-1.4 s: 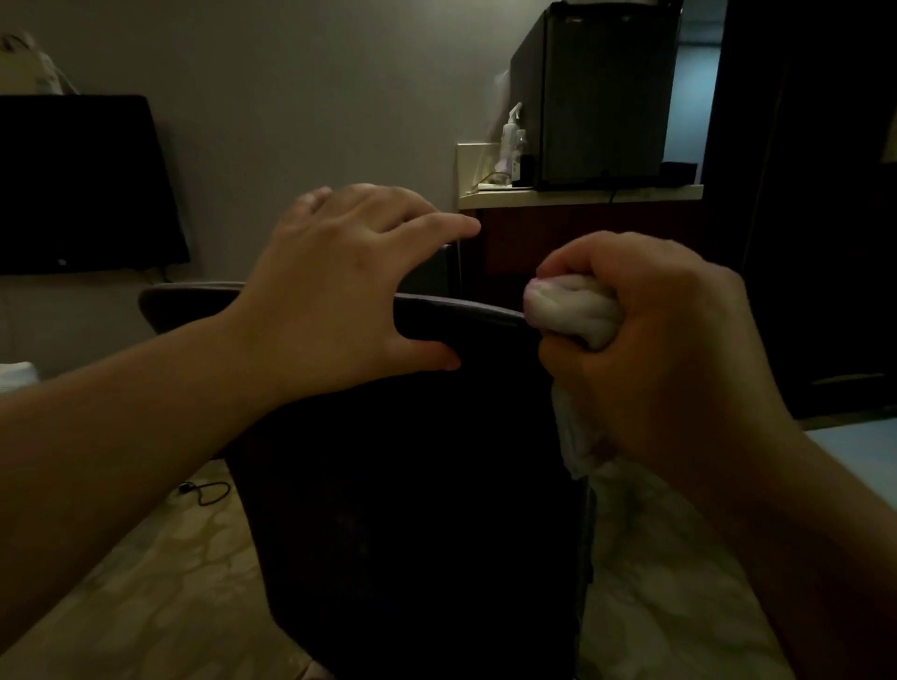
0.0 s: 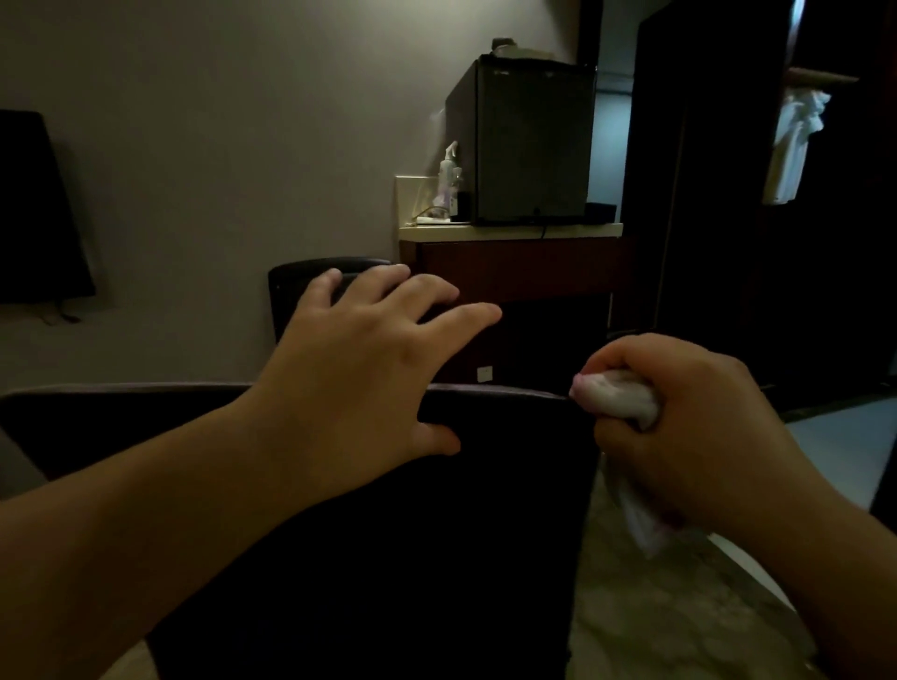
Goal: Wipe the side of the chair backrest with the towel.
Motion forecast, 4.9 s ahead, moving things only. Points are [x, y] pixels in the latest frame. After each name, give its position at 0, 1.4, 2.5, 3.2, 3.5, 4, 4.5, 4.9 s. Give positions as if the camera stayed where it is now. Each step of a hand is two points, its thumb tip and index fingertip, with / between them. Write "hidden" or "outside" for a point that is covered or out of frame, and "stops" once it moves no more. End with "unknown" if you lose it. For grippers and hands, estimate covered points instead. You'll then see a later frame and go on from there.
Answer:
white and pink towel: [624, 409] [640, 371] [621, 360] [643, 350] [592, 355] [588, 351] [587, 346] [615, 338]
black swivel chair with quilted backrest: [371, 547] [426, 519] [424, 522] [411, 509] [419, 508] [422, 511] [420, 512] [428, 513]
left hand: [468, 449]/[499, 294] [459, 425]/[490, 301] [495, 426]/[534, 275] [454, 432]/[484, 284] [460, 428]/[503, 268] [475, 424]/[533, 276] [492, 420]/[537, 276] [505, 411]/[549, 274]
right hand: [585, 410]/[578, 387] [604, 378]/[592, 349] [583, 375]/[572, 344] [609, 367]/[600, 342] [559, 370]/[545, 344] [550, 364]/[541, 340] [547, 359]/[542, 336] [575, 348]/[573, 326]

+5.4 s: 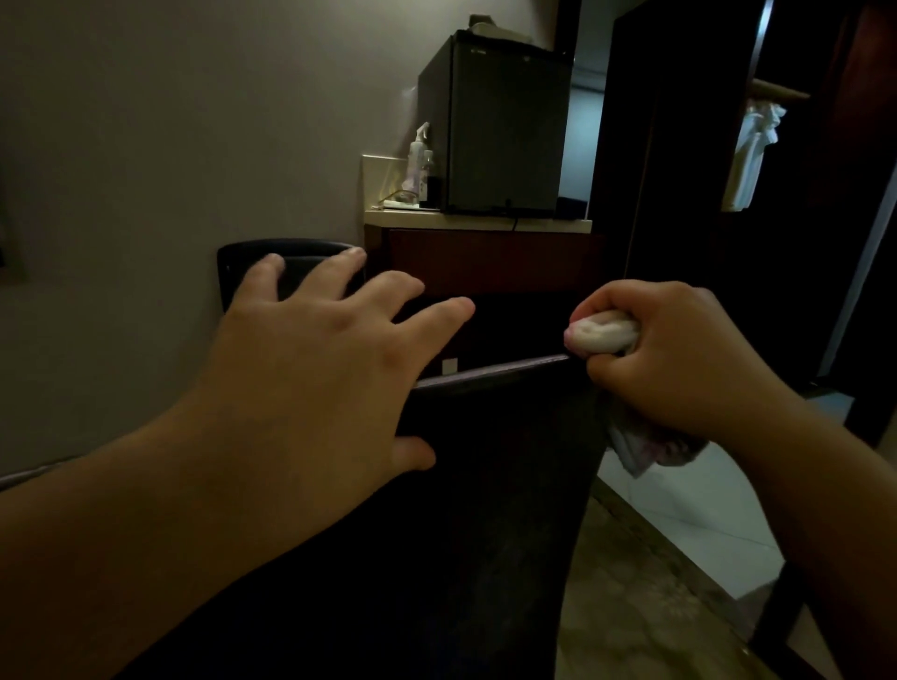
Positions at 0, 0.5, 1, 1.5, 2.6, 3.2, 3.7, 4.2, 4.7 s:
white and pink towel: [611, 341] [603, 341] [605, 346] [602, 346] [582, 342] [558, 356] [581, 335] stops
black swivel chair with quilted backrest: [385, 561] [399, 562] [391, 563] [384, 564] [348, 558] [346, 566] [324, 589] [335, 578] [344, 572]
left hand: [460, 449]/[489, 265] [455, 446]/[519, 281] [457, 452]/[515, 273] [470, 463]/[488, 264] [441, 459]/[465, 244] [438, 452]/[482, 254] [402, 467]/[414, 239] [407, 456]/[416, 244] [416, 458]/[451, 236]
right hand: [568, 360]/[566, 328] [568, 356]/[564, 329] [571, 362]/[569, 334] [567, 359]/[561, 335] [544, 358]/[540, 338] [518, 368]/[510, 348] [537, 357]/[535, 335] [539, 353]/[535, 335] [539, 348]/[537, 340]

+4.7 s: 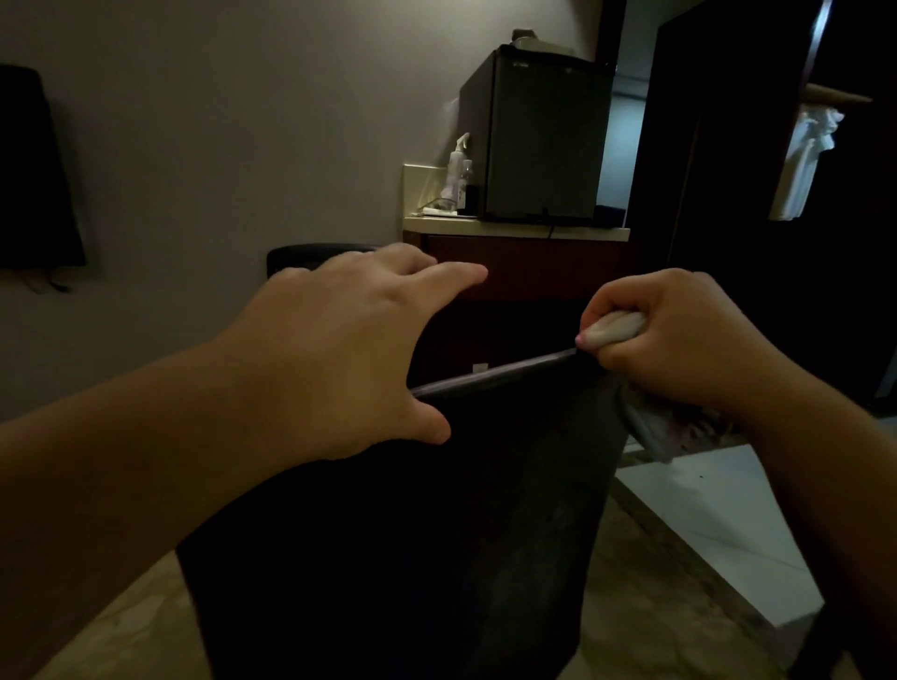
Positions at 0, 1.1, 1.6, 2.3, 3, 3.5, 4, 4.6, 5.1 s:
white and pink towel: [618, 332] [570, 343] [579, 334] [545, 347] [581, 337] [572, 346] [572, 345] [578, 346] [597, 346]
black swivel chair with quilted backrest: [406, 526] [406, 517] [415, 520] [379, 539] [352, 586] [372, 577] [394, 585] [410, 596] [437, 600]
left hand: [468, 435]/[505, 243] [483, 438]/[525, 251] [464, 448]/[481, 260] [347, 459]/[356, 271] [357, 489]/[366, 294] [386, 476]/[374, 303] [426, 478]/[406, 295] [478, 464]/[446, 303] [526, 447]/[503, 299]
right hand: [578, 347]/[577, 339] [529, 353]/[522, 354] [535, 345]/[537, 346] [505, 351]/[501, 356] [545, 349]/[536, 348] [529, 359]/[521, 353] [535, 357]/[523, 353] [545, 352]/[532, 352] [562, 356]/[554, 349]

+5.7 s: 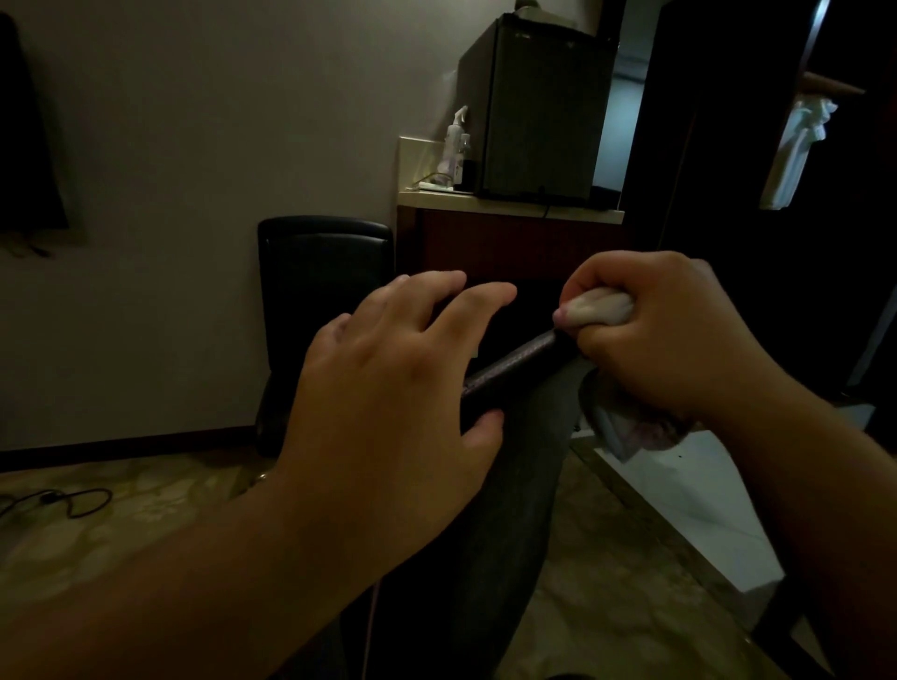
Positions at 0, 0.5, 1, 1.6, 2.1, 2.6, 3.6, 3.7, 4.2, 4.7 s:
white and pink towel: [600, 311] [595, 319] [584, 333] [589, 321] [548, 334] [542, 356] [657, 364] [661, 367] [698, 371] [698, 377]
black swivel chair with quilted backrest: [462, 540] [452, 536] [460, 543] [455, 565] [434, 560] [439, 575] [492, 515] [498, 503] [538, 468] [556, 447]
left hand: [517, 404]/[503, 275] [524, 413]/[501, 260] [535, 408]/[516, 256] [528, 426]/[499, 271] [520, 411]/[476, 263] [542, 402]/[491, 269] [622, 403]/[619, 338] [624, 405]/[627, 338] [614, 355]/[663, 336] [645, 316]/[684, 316]
right hand: [556, 321]/[552, 313] [549, 330]/[543, 321] [535, 340]/[526, 339] [547, 326]/[539, 330] [508, 339]/[491, 345] [508, 373]/[486, 369] [631, 334]/[651, 311] [634, 339]/[652, 316] [664, 359]/[677, 333] [662, 369]/[666, 344]

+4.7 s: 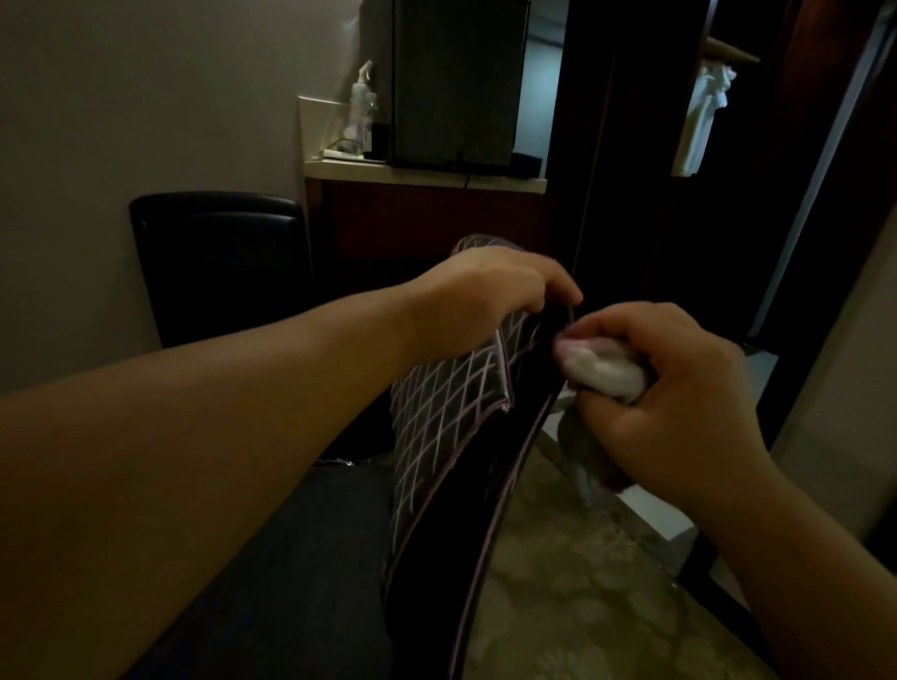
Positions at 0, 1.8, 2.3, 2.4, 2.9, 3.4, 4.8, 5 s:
white and pink towel: [603, 376] [586, 437] [579, 429] [603, 368] [595, 374] [570, 442] [554, 496] [536, 513]
black swivel chair with quilted backrest: [448, 470] [450, 488] [447, 497] [450, 499] [452, 502] [450, 507] [445, 515] [442, 516]
left hand: [544, 300]/[589, 297] [543, 332]/[575, 299] [556, 326]/[579, 307] [565, 309]/[583, 308] [571, 304]/[588, 310] [584, 325]/[589, 337] [509, 401]/[574, 381] [498, 414]/[569, 383]
right hand: [562, 368]/[565, 336] [550, 431]/[575, 394] [546, 405]/[567, 381] [569, 353]/[592, 325] [559, 364]/[581, 338] [545, 429]/[562, 416] [533, 475]/[549, 457] [512, 488]/[520, 476]

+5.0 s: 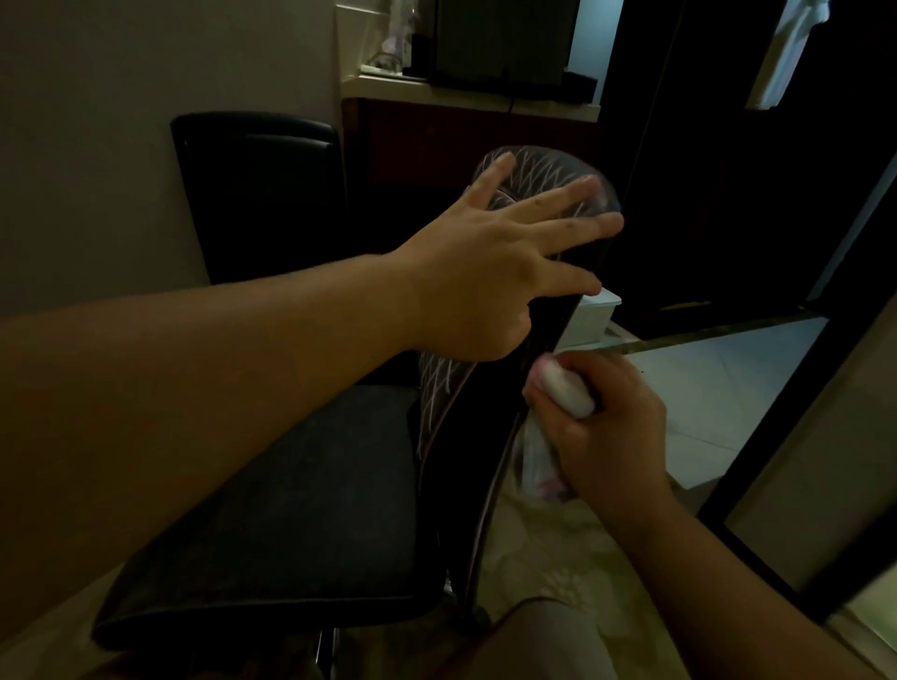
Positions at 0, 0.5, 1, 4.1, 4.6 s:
white and pink towel: [555, 407] [540, 451] [554, 386] [459, 598] [458, 600]
black swivel chair with quilted backrest: [462, 400] [444, 402] [454, 402] [434, 442] [431, 444]
left hand: [526, 304]/[602, 278] [463, 455]/[473, 415] [488, 467]/[499, 460] [418, 588]/[420, 538] [417, 595]/[421, 541]
right hand: [533, 383]/[543, 371] [530, 409]/[540, 397] [547, 325]/[576, 333] [476, 590]/[484, 560] unknown

